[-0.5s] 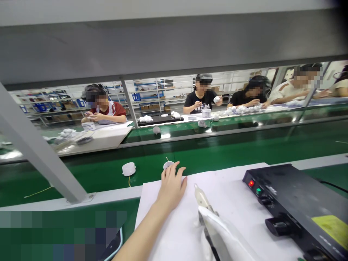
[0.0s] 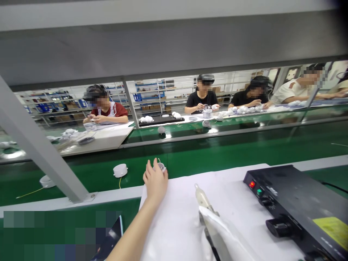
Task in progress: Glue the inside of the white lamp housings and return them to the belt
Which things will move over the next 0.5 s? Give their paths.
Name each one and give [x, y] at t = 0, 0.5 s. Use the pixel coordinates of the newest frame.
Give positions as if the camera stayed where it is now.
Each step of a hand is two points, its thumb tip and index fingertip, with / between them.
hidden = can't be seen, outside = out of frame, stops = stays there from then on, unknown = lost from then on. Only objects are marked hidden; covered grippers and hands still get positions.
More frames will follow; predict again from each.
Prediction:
white round lamp housing: [161, 168] [194, 178]
left hand: [162, 170]/[156, 160] [192, 179]/[194, 166]

